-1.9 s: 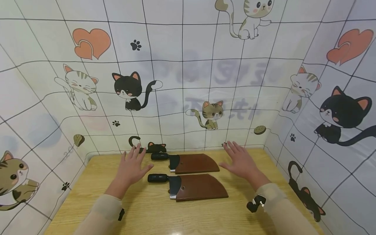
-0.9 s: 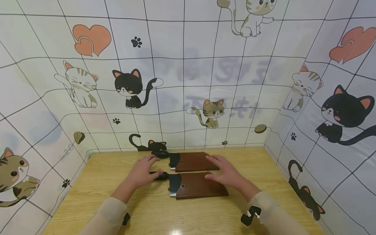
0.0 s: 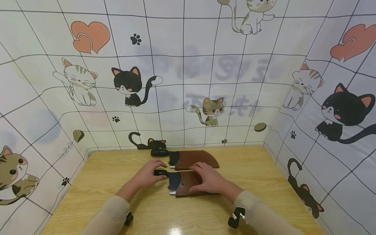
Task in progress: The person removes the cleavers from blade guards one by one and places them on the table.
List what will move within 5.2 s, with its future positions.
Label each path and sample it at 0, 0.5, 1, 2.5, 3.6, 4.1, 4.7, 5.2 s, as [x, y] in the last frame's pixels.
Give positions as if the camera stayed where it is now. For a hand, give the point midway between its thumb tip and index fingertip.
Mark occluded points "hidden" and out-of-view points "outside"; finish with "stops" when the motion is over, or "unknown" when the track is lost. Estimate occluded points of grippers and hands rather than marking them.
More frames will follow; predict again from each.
brown leather blade guard: [197, 183] [198, 183] [198, 184] [199, 182] [203, 181] stops
right hand: [192, 179] [185, 183] [183, 185] [183, 182] [186, 181] stops

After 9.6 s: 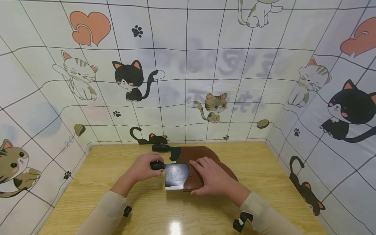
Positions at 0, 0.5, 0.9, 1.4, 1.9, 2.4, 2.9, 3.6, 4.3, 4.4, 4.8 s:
black-handled cleaver: [175, 175] [175, 175] [174, 176] [174, 175] [174, 174] [173, 174] [172, 174] [161, 175] [156, 175] [154, 175] [152, 177]
brown leather blade guard: [209, 178] [208, 178] [208, 178] [210, 178] [210, 177] [212, 177] [213, 177] [219, 176] [226, 177] stops
left hand: [165, 168] [164, 169] [164, 168] [164, 167] [164, 166] [163, 165] [161, 165] [150, 166] [145, 167] [144, 167] [142, 169]
right hand: [192, 177] [192, 178] [193, 178] [194, 177] [194, 177] [196, 176] [197, 176] [204, 176] [211, 178] stops

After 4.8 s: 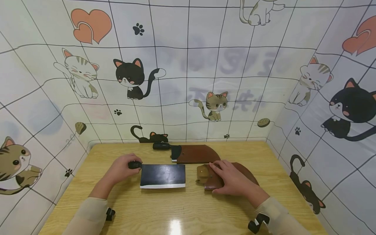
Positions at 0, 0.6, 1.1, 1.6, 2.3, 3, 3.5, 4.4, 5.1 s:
brown leather blade guard: [228, 177] [226, 179] [223, 181] [222, 182] [222, 182] stops
left hand: [143, 167] [142, 169] [141, 172] [141, 172] [141, 172] [145, 164] [158, 150] [170, 145] [172, 147]
right hand: [213, 178] [212, 180] [209, 181] [209, 182] [209, 182] [210, 173] [204, 158] [187, 153] [182, 155]

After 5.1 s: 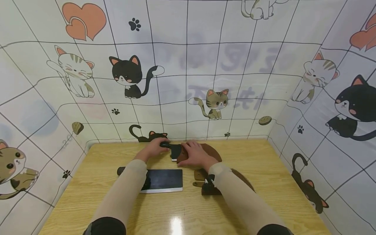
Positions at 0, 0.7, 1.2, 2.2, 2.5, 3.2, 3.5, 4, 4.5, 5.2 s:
brown leather blade guard: [199, 153] [199, 153] [199, 152] [201, 152] [202, 151] [202, 151] [203, 151] [210, 151] [210, 151] [213, 152]
left hand: [172, 146] [173, 146] [172, 145] [172, 143] [172, 143] [173, 143] [173, 143] [166, 142] [165, 142] [161, 143]
right hand: [182, 154] [180, 154] [181, 153] [184, 153] [184, 152] [185, 152] [185, 152] [193, 151] [193, 152] [196, 153]

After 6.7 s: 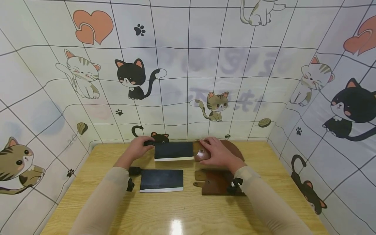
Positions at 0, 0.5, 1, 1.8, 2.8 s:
black-handled cleaver: [165, 150] [163, 150] [159, 150] [153, 150] [153, 155]
brown leather blade guard: [218, 152] [221, 151] [225, 151] [227, 152] [222, 156]
left hand: [156, 144] [154, 144] [150, 144] [144, 144] [144, 149]
right hand: [202, 151] [206, 151] [209, 151] [213, 151] [208, 156]

